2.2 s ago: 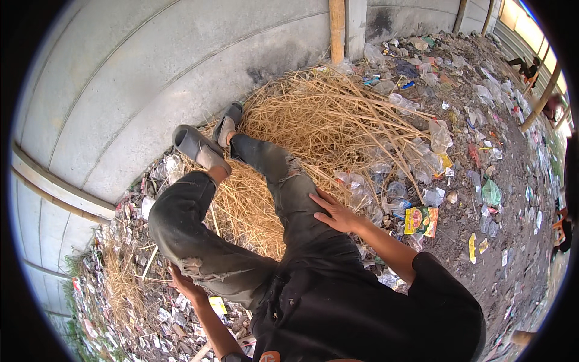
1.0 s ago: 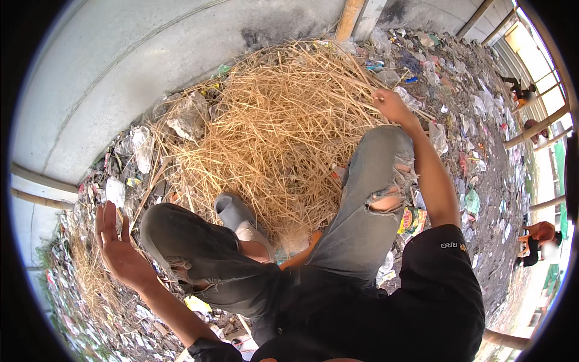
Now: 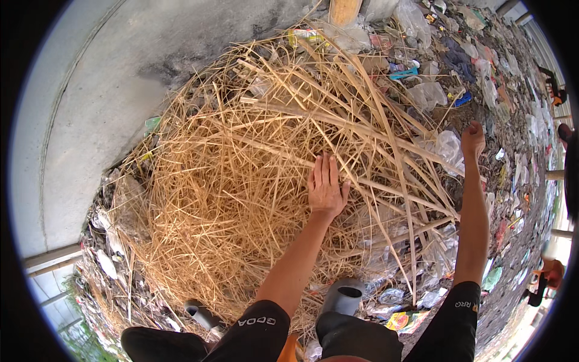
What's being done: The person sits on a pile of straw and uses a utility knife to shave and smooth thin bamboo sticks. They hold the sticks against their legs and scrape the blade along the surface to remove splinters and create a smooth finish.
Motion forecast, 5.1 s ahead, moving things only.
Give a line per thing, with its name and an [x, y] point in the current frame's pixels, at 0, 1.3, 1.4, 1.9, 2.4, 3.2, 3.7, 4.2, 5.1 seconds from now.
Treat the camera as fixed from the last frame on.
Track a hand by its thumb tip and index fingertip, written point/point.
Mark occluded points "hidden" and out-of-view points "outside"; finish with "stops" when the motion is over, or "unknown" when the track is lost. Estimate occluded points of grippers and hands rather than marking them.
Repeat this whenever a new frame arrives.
blue utility knife: [463, 100] [453, 80] [421, 82] [235, 300] outside [237, 361] [238, 360] [237, 360] [247, 361]
left hand: [348, 180]/[333, 155] [346, 181]/[330, 157] [348, 180]/[332, 154] outside/[231, 333] outside outside outside outside outside
right hand: [469, 127]/[473, 120] [468, 96]/[480, 89] [452, 97]/[466, 84] [177, 356]/[176, 323] unknown

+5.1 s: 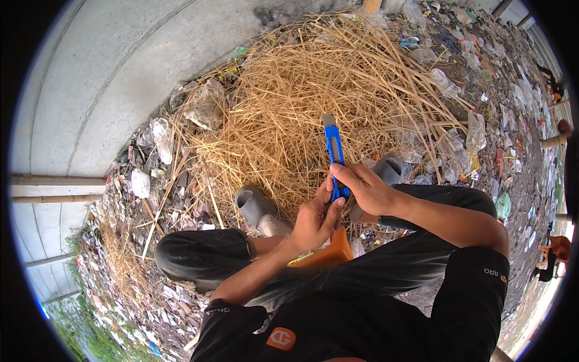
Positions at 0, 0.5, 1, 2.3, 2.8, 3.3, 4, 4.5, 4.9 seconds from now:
blue utility knife: [336, 157] [331, 161] [326, 163] [323, 149] [310, 168] [313, 168] [308, 171] stops
left hand: [341, 201]/[343, 202] [341, 201]/[341, 207] [333, 201]/[340, 197] [315, 176]/[316, 172] [320, 176]/[332, 173] [322, 180]/[331, 174] [310, 171]/[321, 171] [300, 167]/[311, 166] [265, 156]/[275, 155]
right hand: [335, 168]/[330, 188] [332, 175]/[327, 191] [330, 187]/[323, 195] [335, 168]/[326, 168] [328, 189]/[314, 172] [330, 199]/[312, 175] [333, 198]/[309, 174] [329, 201]/[309, 178] [332, 196]/[314, 189]

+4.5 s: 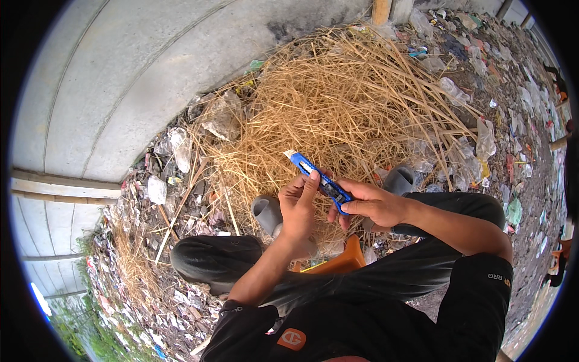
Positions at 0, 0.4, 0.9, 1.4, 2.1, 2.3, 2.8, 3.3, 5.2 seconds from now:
blue utility knife: [319, 179] [319, 178] [318, 176] [316, 175] [316, 171] [317, 173] [317, 173] [319, 176] [220, 81]
left hand: [315, 175]/[326, 174] [283, 164]/[292, 164] [277, 162]/[282, 162] [273, 161]/[278, 162] [268, 161]/[273, 160] [271, 164]/[276, 165] [245, 159]/[256, 155] [279, 164]/[284, 162] [234, 293]/[229, 296]
right hand: [343, 207]/[324, 185] [346, 202]/[328, 195] [341, 193]/[331, 192] [340, 193]/[330, 192] [343, 189]/[330, 183] [343, 185]/[333, 187] [345, 189]/[338, 193] [347, 198]/[331, 184] [239, 108]/[230, 64]

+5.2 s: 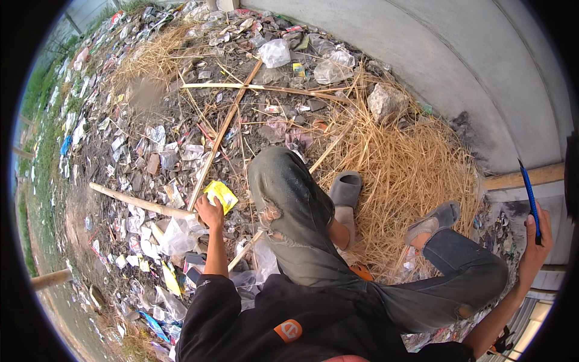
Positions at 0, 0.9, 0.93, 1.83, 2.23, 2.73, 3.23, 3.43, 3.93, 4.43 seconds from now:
blue utility knife: [530, 199] [458, 226] [452, 230] [434, 245] [425, 229] [437, 209] [402, 232] [391, 225] [402, 201] [472, 202]
long thin bamboo stick: [258, 235] [248, 228] [242, 230] [391, 117] [390, 192] [390, 230] [389, 217] [394, 219] [390, 223] [407, 253]
left hand: [217, 199]/[208, 195] [270, 220]/[263, 211] [267, 219]/[260, 210] [341, 176]/[336, 187] [362, 225]/[358, 232] [372, 245]/[369, 247] [387, 224]/[392, 216] [391, 225]/[395, 214] [392, 238]/[391, 221] [398, 274]/[400, 257]
right hand: [530, 216]/[533, 202] [449, 230]/[454, 222] [442, 234]/[447, 227] [431, 251]/[417, 252] [424, 229]/[418, 225] [430, 198]/[422, 192] [398, 236]/[401, 240] [391, 233]/[393, 236] [410, 210]/[412, 212] [458, 198]/[456, 203]

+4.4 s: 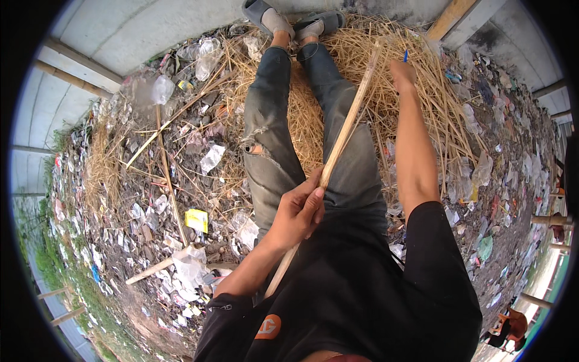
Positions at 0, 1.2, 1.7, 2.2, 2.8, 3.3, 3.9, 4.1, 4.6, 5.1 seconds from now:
blue utility knife: [405, 57] [335, 75] [361, 50] [352, 45] [341, 64] [292, 143] [412, 55] [405, 54] [288, 139] [293, 100]
long thin bamboo stick: [331, 163] [304, 156] [315, 159] [307, 160] [280, 156] [277, 154] [330, 176] [279, 158] [272, 144] [279, 146]
left hand: [318, 193]/[321, 172] [305, 172]/[304, 155] [309, 178]/[319, 163] [288, 186]/[307, 169] [271, 172]/[284, 155] [273, 156]/[280, 139] [312, 217]/[315, 193] [281, 179]/[280, 161] [264, 143]/[277, 143] [281, 146]/[284, 135]
right hand: [386, 65]/[389, 72] [335, 88]/[339, 91] [354, 61]/[360, 66] [330, 51]/[333, 54] [336, 74]/[342, 79] [302, 145]/[308, 143] [401, 64]/[404, 70] [396, 64]/[403, 73] [302, 141]/[305, 140] [306, 94]/[308, 92]

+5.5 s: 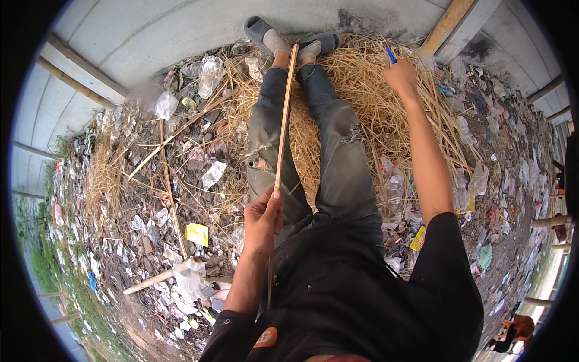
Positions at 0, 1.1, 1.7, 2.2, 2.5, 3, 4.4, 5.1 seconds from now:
blue utility knife: [392, 57] [287, 150] [350, 77] [331, 102] [280, 146] [368, 65] [341, 86] [333, 87]
long thin bamboo stick: [279, 174] [276, 154] [312, 177] [264, 158] [269, 152] [333, 186] [307, 178] [292, 172]
left hand: [276, 192]/[282, 184] [277, 160]/[284, 159] [313, 200]/[317, 195] [258, 172]/[275, 170] [264, 158]/[269, 147] [310, 220]/[319, 206] [302, 196]/[305, 180] [279, 200]/[290, 186]
right hand: [385, 70]/[389, 73] [304, 155]/[305, 154] [356, 87]/[357, 88] [337, 112]/[339, 111] [298, 149]/[299, 148] [366, 80]/[370, 81] [346, 92]/[348, 92] [317, 86]/[324, 88]

